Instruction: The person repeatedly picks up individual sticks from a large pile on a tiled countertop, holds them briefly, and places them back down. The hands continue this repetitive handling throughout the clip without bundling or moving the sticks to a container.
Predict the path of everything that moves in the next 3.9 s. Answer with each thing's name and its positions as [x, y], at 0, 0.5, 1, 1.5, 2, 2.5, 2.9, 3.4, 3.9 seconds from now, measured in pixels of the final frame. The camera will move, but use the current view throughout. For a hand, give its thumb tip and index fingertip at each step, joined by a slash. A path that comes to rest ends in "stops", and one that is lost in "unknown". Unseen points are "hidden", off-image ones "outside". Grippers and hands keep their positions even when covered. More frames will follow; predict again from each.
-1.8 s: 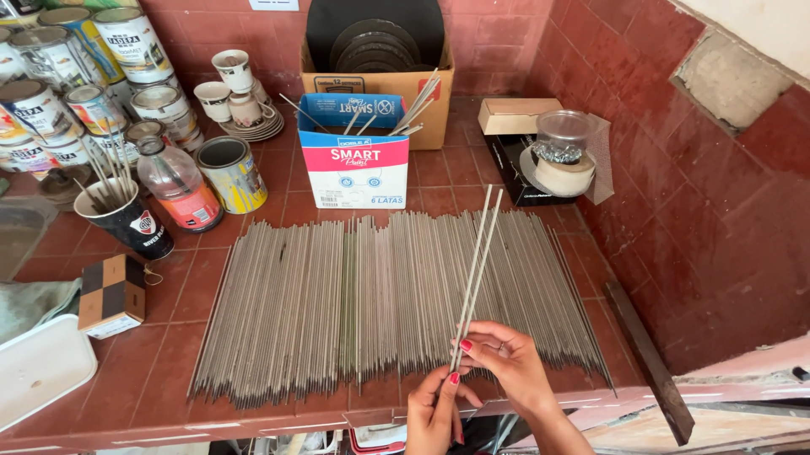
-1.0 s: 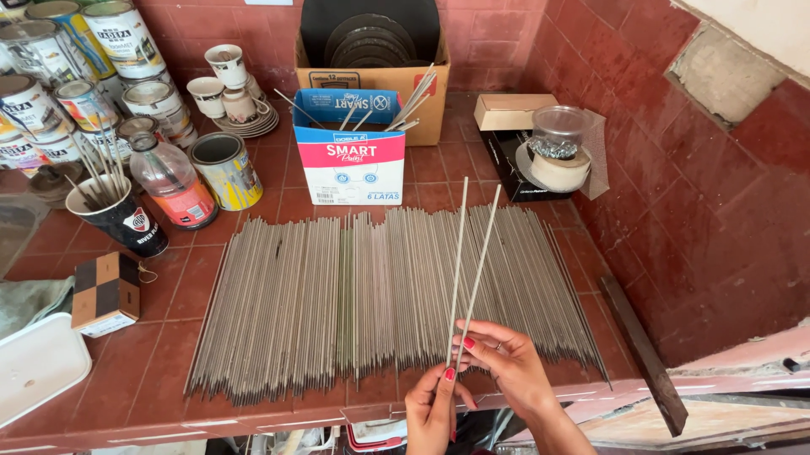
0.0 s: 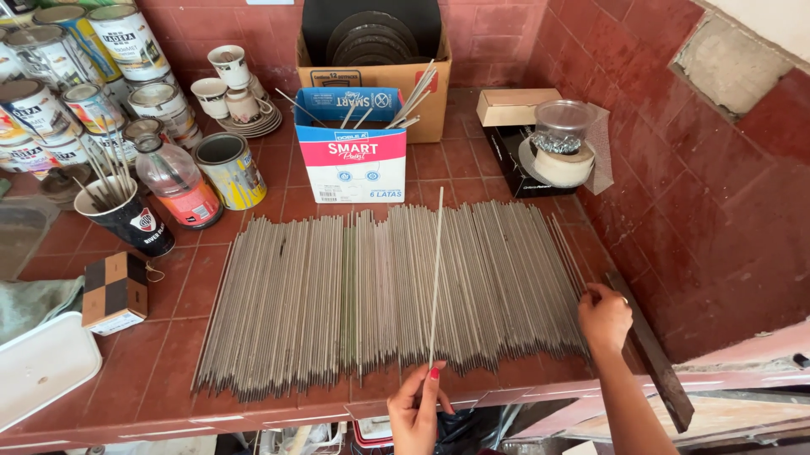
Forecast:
gray welding rod: [580, 283] [579, 286] [585, 300] [585, 300] [585, 300] [585, 300] [585, 300] hidden hidden
gray welding rod: [437, 278] [438, 279] [440, 281] [458, 284] [496, 270] [505, 269] [517, 272] [578, 290] [595, 285]
left hand: [434, 374]/[446, 362] [434, 374]/[446, 362] [437, 375]/[448, 363] [452, 380]/[466, 369] [465, 388]/[477, 379] [468, 390]/[482, 383] [476, 395]/[484, 380] [453, 397]/[459, 386] [462, 412]/[471, 401]
right hand: [590, 297]/[588, 286] [586, 295]/[586, 284] [571, 292]/[568, 279] [464, 344]/[451, 327] [485, 319]/[477, 298] [491, 318]/[488, 301] [505, 320]/[502, 304] [582, 315]/[578, 301] [600, 308]/[599, 285]

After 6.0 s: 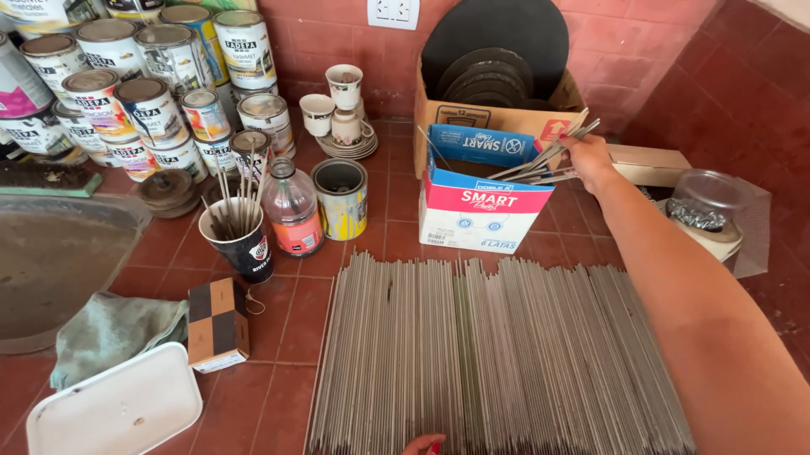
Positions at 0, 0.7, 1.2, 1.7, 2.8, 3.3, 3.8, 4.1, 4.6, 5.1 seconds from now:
gray welding rod: hidden hidden hidden hidden [734, 356] [765, 391] [750, 383] [740, 389] [730, 387] [802, 421]
gray welding rods: [547, 157] [652, 50] [607, 290] [608, 323] [619, 315] [591, 316] [597, 326] [603, 330] [600, 332] [610, 326]
right hand: [561, 138]/[559, 143] outside [631, 165]/[630, 184] [637, 217]/[629, 238] [652, 423]/[644, 405] [711, 418]/[703, 396] [740, 401]/[740, 388] [733, 396]/[729, 390] [726, 395]/[722, 383] [651, 420]/[641, 398]

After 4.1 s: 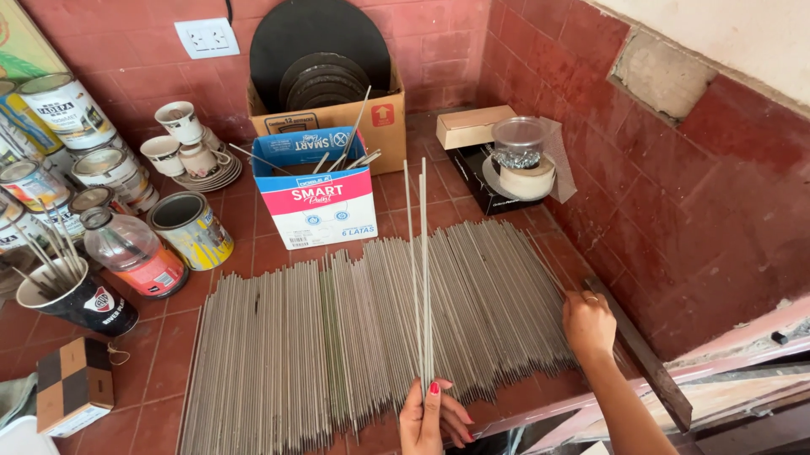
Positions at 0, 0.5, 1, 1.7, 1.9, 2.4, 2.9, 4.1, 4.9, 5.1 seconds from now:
gray welding rod: hidden hidden hidden [466, 285] [474, 294] [549, 261] [565, 294] [564, 306] hidden hidden
gray welding rods: [423, 278] [421, 280] [419, 273] [415, 281] [412, 279] [418, 288] [420, 290] [425, 282] [395, 283] [395, 286]
left hand: [431, 385]/[452, 385] [430, 387]/[451, 389] [435, 389]/[455, 391] [427, 390]/[445, 390] [425, 390]/[445, 390] [423, 401]/[443, 401] [426, 404]/[447, 405] [432, 403]/[455, 404] [416, 396]/[437, 386] [414, 398]/[437, 387]
right hand: [572, 301]/[570, 297] [570, 302]/[567, 294] [465, 342]/[454, 326] [461, 343]/[456, 327] [474, 335]/[469, 320] [556, 303]/[552, 288] [573, 303]/[571, 294] [432, 367]/[424, 352] [461, 339]/[450, 319] [473, 336]/[461, 316]

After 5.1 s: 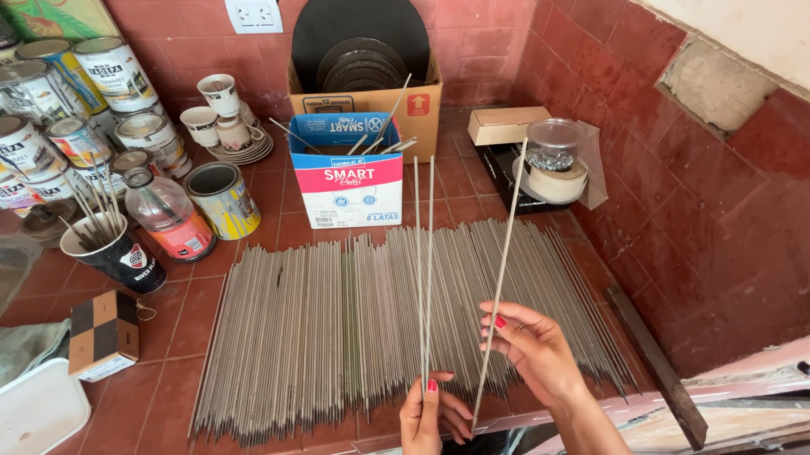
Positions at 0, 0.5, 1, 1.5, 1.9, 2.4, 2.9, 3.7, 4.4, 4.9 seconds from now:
gray welding rod: [500, 284] [583, 290] [593, 300] [594, 295] [603, 307] [603, 307] [603, 307] hidden hidden hidden
gray welding rod: [429, 272] [423, 277] [432, 275] [424, 272] [442, 268] [454, 265] [488, 278] [598, 304] [592, 302] [601, 306]
gray welding rods: [421, 272] [416, 280] [422, 276] [416, 272] [437, 271] [451, 270] [431, 271] [450, 280] [443, 280] [465, 277]
left hand: [431, 383]/[453, 375] [427, 386]/[451, 381] [431, 386]/[454, 380] [427, 384]/[449, 378] [444, 385]/[472, 384] [448, 384]/[477, 382] [441, 381]/[467, 372] [453, 391]/[481, 389] [448, 391]/[477, 390] [461, 394]/[490, 395]
right hand: [497, 327]/[487, 307] [592, 315]/[587, 300] [597, 312]/[591, 298] [587, 308]/[587, 295] [481, 327]/[472, 313] [452, 347]/[447, 330] [487, 320]/[478, 297] [605, 320]/[603, 305] [589, 315]/[591, 306] [474, 357]/[457, 338]

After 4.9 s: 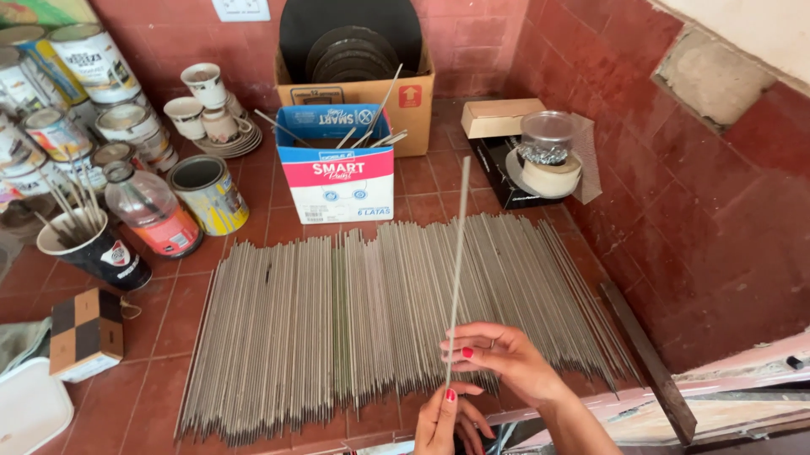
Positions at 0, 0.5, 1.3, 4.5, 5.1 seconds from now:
gray welding rods: [457, 273] [467, 286] [580, 297] hidden hidden
banded bundle of welding rods: hidden hidden hidden [304, 95] [376, 261]
left hand: [452, 390]/[481, 390] [449, 392]/[484, 397] [442, 391]/[469, 396] [303, 339]/[298, 324] [361, 326]/[379, 308]
right hand: [465, 353]/[448, 334] [470, 351]/[458, 330] [590, 315]/[585, 299] [360, 51]/[356, 48] [397, 165]/[389, 150]

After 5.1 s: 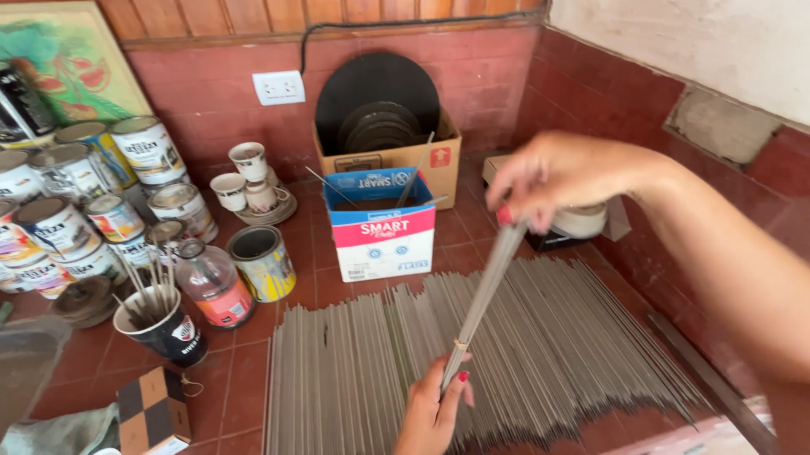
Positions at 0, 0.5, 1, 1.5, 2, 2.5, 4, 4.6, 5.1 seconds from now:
gray welding rod: hidden [478, 278] [563, 297] [687, 281] [652, 329] hidden hidden hidden hidden
banded bundle of welding rods: [478, 307] [463, 315] [504, 329] [519, 340] [550, 339] [556, 337] [636, 347] [630, 348] [652, 357]
flat dark metal bar: [713, 383] [713, 383] [713, 383] [713, 383] [713, 383] [726, 383] outside outside outside
left hand: [460, 373]/[470, 354] [488, 385]/[502, 373] [541, 391]/[544, 385] [553, 400]/[557, 392] [585, 400]/[590, 398] [590, 398]/[598, 398] [675, 413]/[680, 413] [664, 406]/[673, 410] [687, 427]/[702, 431]
right hand: [509, 219]/[489, 206] [500, 356]/[487, 349] [560, 367]/[556, 354] [694, 316]/[688, 307] [670, 352]/[658, 336] [690, 370]/[689, 355] outside outside [752, 415]/[744, 400]

